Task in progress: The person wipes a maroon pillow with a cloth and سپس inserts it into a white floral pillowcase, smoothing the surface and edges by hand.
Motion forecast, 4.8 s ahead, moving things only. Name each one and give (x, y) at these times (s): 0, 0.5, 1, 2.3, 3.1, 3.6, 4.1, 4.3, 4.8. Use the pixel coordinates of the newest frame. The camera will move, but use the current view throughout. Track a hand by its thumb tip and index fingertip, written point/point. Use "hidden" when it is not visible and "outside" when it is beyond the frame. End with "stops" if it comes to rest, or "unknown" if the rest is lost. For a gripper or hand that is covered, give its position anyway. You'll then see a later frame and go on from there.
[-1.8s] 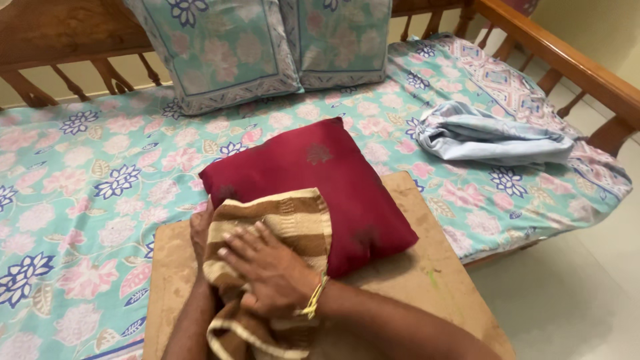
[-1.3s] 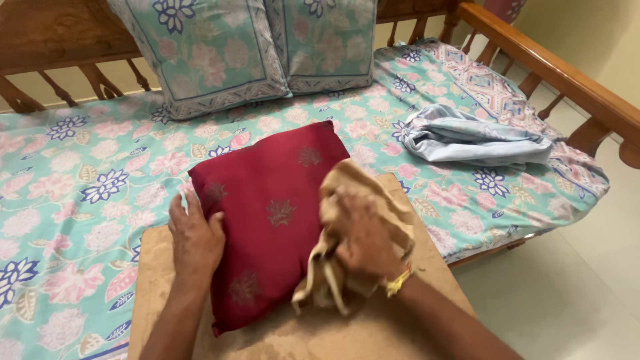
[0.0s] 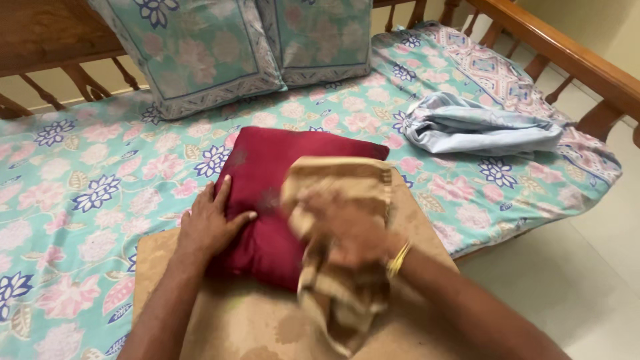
maroon pillow: (295, 205) (298, 198) (311, 196) (275, 223) (285, 227) (294, 208) (284, 223) (272, 201) (292, 273)
brown striped towel: (340, 238) (383, 260) (263, 238) (344, 247) (300, 163) (268, 265) (397, 234) (379, 215) (398, 252)
left hand: (253, 216)/(224, 179) (264, 222)/(210, 204) (254, 260)/(231, 232) (225, 248)/(214, 216) (225, 260)/(209, 227) (226, 257)/(210, 225) (223, 246)/(220, 215) (227, 239)/(208, 197) (201, 264)/(210, 240)
right hand: (322, 257)/(302, 206) (363, 265)/(359, 209) (235, 249)/(207, 216) (325, 269)/(310, 259) (264, 159)/(261, 148) (262, 304)/(234, 261) (393, 206)/(393, 198) (403, 181)/(387, 182) (359, 231)/(347, 192)

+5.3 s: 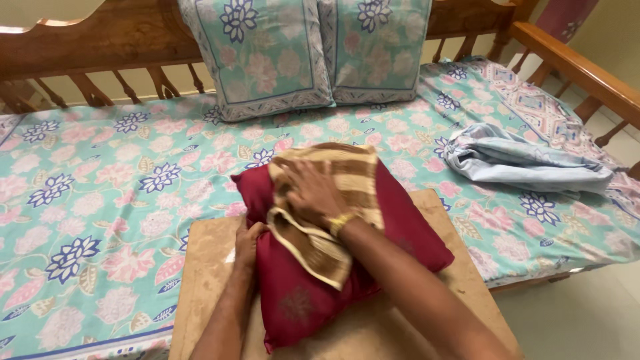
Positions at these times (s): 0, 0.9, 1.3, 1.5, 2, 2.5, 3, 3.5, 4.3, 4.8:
maroon pillow: (335, 240) (315, 232) (323, 228) (319, 230) (330, 224) (351, 212) (352, 207) (337, 210) (340, 222) (345, 208)
brown striped towel: (322, 205) (385, 246) (305, 208) (350, 169) (369, 240) (329, 248) (312, 175) (398, 220) (386, 244) (293, 227)
left hand: (261, 221)/(261, 202) (277, 229)/(243, 207) (301, 257)/(267, 226) (313, 257)/(269, 220) (300, 216)/(296, 171) (247, 229)/(262, 214) (299, 227)/(269, 202) (306, 206)/(285, 178) (296, 179)/(298, 170) (250, 239)/(251, 228)
right hand: (290, 194)/(283, 170) (371, 262)/(359, 229) (275, 219)/(264, 205) (320, 154)/(319, 150) (358, 272)/(338, 258) (299, 263)/(284, 231) (298, 160)/(285, 152) (378, 219)/(379, 175) (370, 267)/(357, 227) (262, 241)/(252, 208)

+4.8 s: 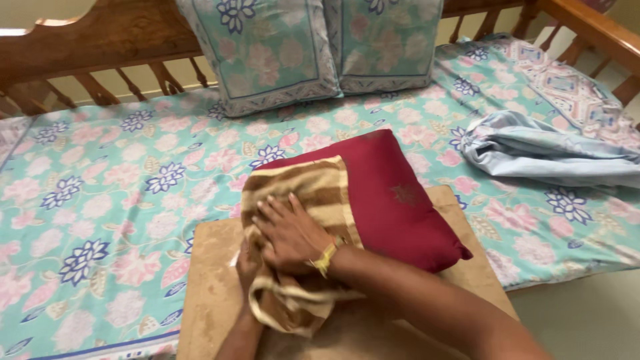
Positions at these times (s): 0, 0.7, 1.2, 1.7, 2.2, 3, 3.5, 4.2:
maroon pillow: (355, 212) (339, 208) (333, 231) (356, 224) (356, 217) (350, 227) (340, 220) (326, 210)
brown striped towel: (298, 235) (400, 178) (408, 240) (342, 259) (315, 249) (364, 212) (426, 243) (394, 180)
left hand: (256, 245)/(257, 233) (289, 224)/(269, 190) (250, 243)/(261, 230) (281, 264)/(278, 240) (289, 265)/(288, 253) (282, 269)/(273, 238) (272, 246)/(273, 224) (291, 231)/(268, 207)
right hand: (265, 250)/(255, 215) (430, 141)/(420, 145) (435, 196)/(414, 187) (327, 259)/(315, 236) (285, 255)/(271, 224) (345, 220)/(338, 197) (416, 256)/(419, 219) (398, 165)/(398, 163)

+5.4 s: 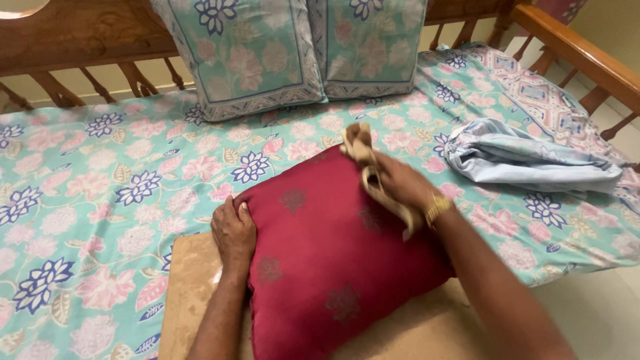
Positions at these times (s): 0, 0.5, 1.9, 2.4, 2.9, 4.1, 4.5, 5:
maroon pillow: (335, 252) (327, 247) (332, 230) (329, 235) (330, 227) (316, 217) (319, 215) (356, 273)
brown striped towel: (378, 178) (337, 265) (303, 239) (385, 163) (368, 275) (402, 197) (482, 201) (474, 170)
pale blue-white pillowcase: (526, 158) (526, 158) (526, 158) (526, 158) (526, 158) (526, 158) (526, 158) (534, 144)
left hand: (245, 205)/(229, 196) (265, 239)/(231, 214) (272, 281)/(265, 250) (273, 281)/(250, 246) (269, 280)/(247, 245) (298, 259)/(245, 225) (301, 241)/(263, 209) (302, 282)/(269, 248)
right hand: (372, 176)/(361, 158) (331, 279)/(312, 253) (284, 274)/(261, 252) (362, 158)/(353, 155) (340, 310)/(328, 281) (424, 219)/(404, 204) (490, 196)/(491, 178) (485, 114)/(488, 113)

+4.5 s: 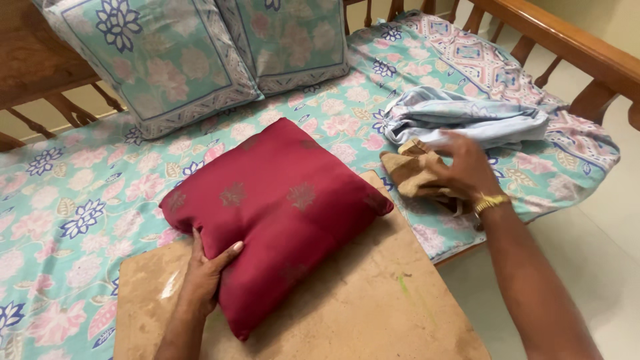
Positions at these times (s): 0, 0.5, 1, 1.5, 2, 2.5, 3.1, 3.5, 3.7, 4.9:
maroon pillow: (270, 215) (317, 265) (321, 268) (284, 281) stops
brown striped towel: (422, 175) (416, 145) (348, 143) (351, 146) (471, 134) stops
pale blue-white pillowcase: (464, 119) (465, 110) (265, 138) (279, 130) (242, 148) (246, 173) (243, 173) (233, 177) (211, 159) (192, 123)
left hand: (235, 246)/(201, 219) (245, 285)/(214, 257) (245, 232)/(199, 201) (260, 170)/(254, 167) (183, 163)/(182, 182) (223, 219)/(220, 209) (230, 185)/(196, 171) (191, 164)/(188, 157) (143, 147)/(139, 140) (106, 139)/(116, 147)
right hand: (427, 169)/(426, 151) (414, 88)/(421, 86) (303, 170)/(301, 147) (375, 160)/(382, 155) (331, 178)/(352, 155) (269, 155)/(293, 156) (256, 145)/(284, 134) (268, 114)/(276, 115) (264, 79)/(274, 78) (296, 37)/(281, 23)

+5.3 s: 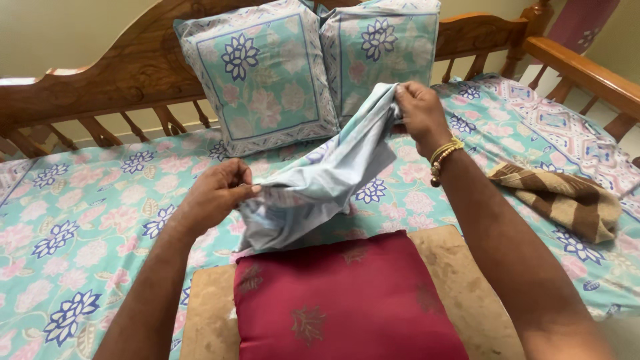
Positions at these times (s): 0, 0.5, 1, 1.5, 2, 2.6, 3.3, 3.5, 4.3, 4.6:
maroon pillow: (343, 315) (343, 315) (343, 315) (343, 315) (343, 315) (343, 315) (352, 324) (351, 313) (360, 287) (373, 296)
pale blue-white pillowcase: (318, 178) (337, 101) (323, 196) (324, 197) (318, 200) (311, 200) (320, 203) (317, 196) (325, 184) (320, 192)
left hand: (259, 194)/(253, 190) (398, 196)/(384, 185) (291, 218)/(283, 207) (284, 202)/(285, 195) (245, 197)/(243, 191) (241, 223)/(243, 211) (267, 268)/(258, 271) (261, 236)/(264, 240) (261, 235)/(264, 222) (276, 243)/(271, 229)
right hand: (397, 87)/(386, 95) (214, 87)/(218, 90) (357, 184)/(377, 171) (379, 198)/(386, 191) (373, 207)/(359, 190) (376, 186)/(379, 178) (376, 226)/(372, 213) (376, 206)/(371, 201) (382, 200)/(395, 163) (326, 255)/(325, 223)

